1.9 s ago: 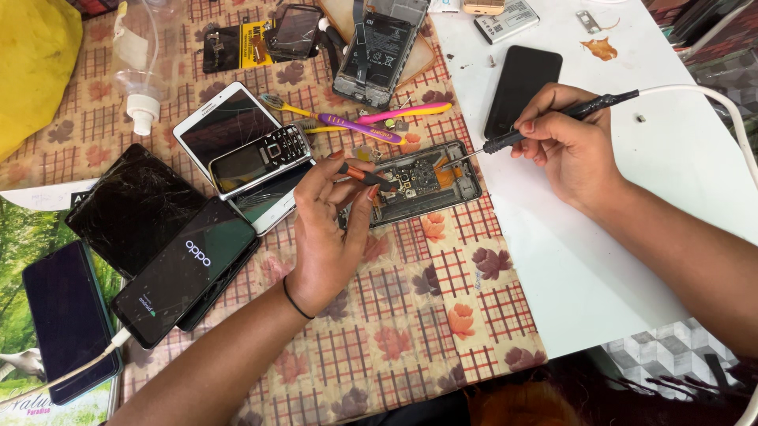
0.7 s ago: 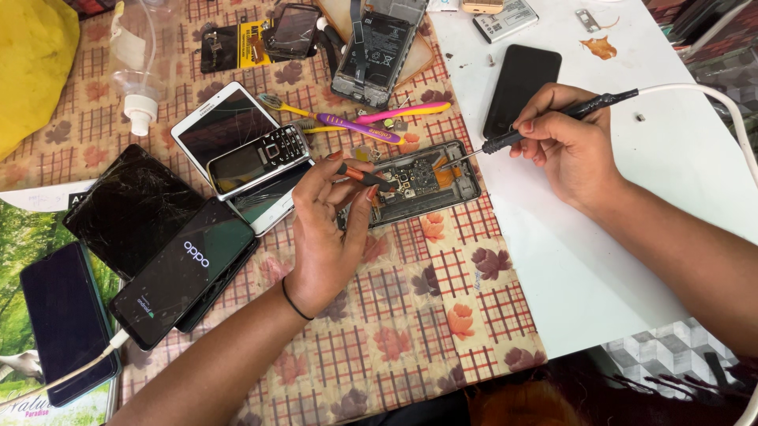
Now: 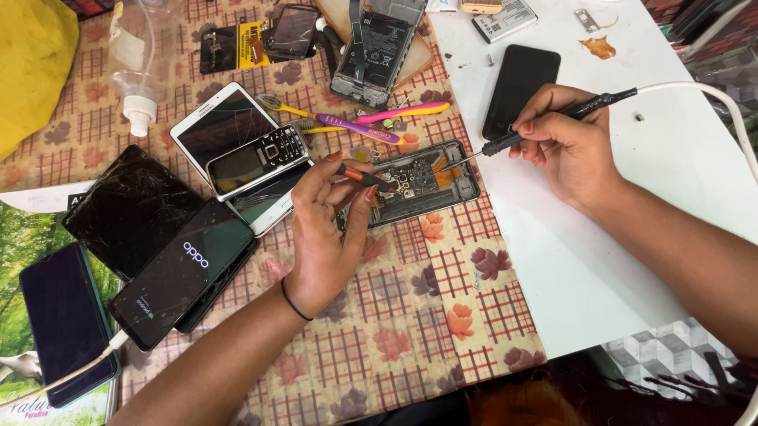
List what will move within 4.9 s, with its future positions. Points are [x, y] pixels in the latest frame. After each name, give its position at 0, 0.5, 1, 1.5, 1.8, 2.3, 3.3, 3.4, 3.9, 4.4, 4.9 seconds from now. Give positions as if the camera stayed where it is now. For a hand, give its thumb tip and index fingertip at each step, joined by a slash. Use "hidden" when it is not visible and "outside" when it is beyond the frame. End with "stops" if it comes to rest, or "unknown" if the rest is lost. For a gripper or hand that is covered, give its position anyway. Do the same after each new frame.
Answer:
black soldering iron with white cord: [557, 120] [556, 120] [556, 120] [556, 120] [556, 120] [556, 120] [559, 117] [560, 117] [566, 120] [548, 150] [549, 144]
orange and black screwdriver: [368, 179] [368, 179] [368, 178] [367, 178] [368, 178] [368, 178] [369, 179] [369, 179] [358, 181] [390, 199] [383, 197]
left hand: [365, 196]/[336, 162] [365, 197]/[336, 161] [365, 197]/[335, 162] [365, 197]/[336, 162] [364, 197]/[337, 161] [366, 198]/[336, 162] [365, 198]/[336, 164] [365, 198]/[336, 165] [360, 198]/[325, 158] [383, 219]/[359, 174] [385, 214]/[355, 163]
right hand: [531, 127]/[529, 128] [530, 127]/[528, 128] [529, 128]/[528, 129] [530, 127]/[527, 128] [529, 128]/[527, 128] [529, 128]/[528, 128] [538, 122]/[533, 125] [539, 122]/[535, 124] [547, 127]/[542, 130] [532, 164]/[523, 163] [534, 156]/[528, 156]

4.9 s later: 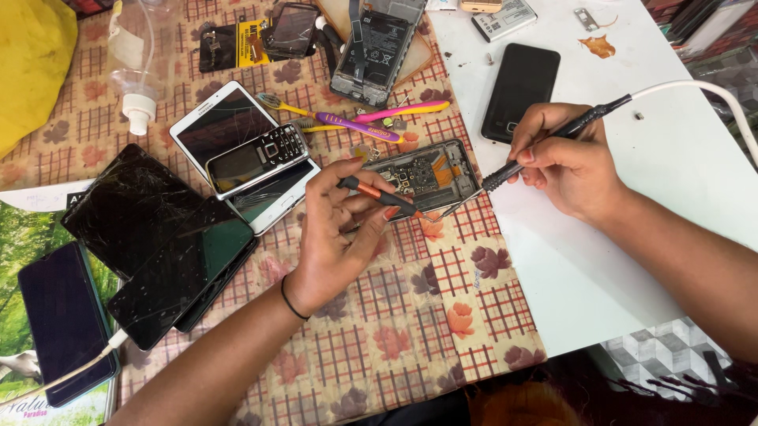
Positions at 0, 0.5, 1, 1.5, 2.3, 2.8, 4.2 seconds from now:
black soldering iron with white cord: [548, 143] [553, 136] [539, 138] [539, 137] [539, 138] [537, 137] [533, 135]
orange and black screwdriver: [383, 196] [357, 184] [352, 175] [346, 172] [350, 174] stops
left hand: [385, 213]/[355, 162] [366, 201]/[321, 159] [355, 192]/[319, 146] [349, 189]/[308, 140] [355, 189]/[315, 143] [360, 191]/[328, 143] [365, 192]/[330, 144]
right hand: [533, 156]/[527, 156] [544, 148]/[535, 148] [528, 141]/[525, 138] [528, 140]/[525, 137] [526, 139]/[524, 138] [523, 139]/[522, 136] [518, 138]/[516, 134]

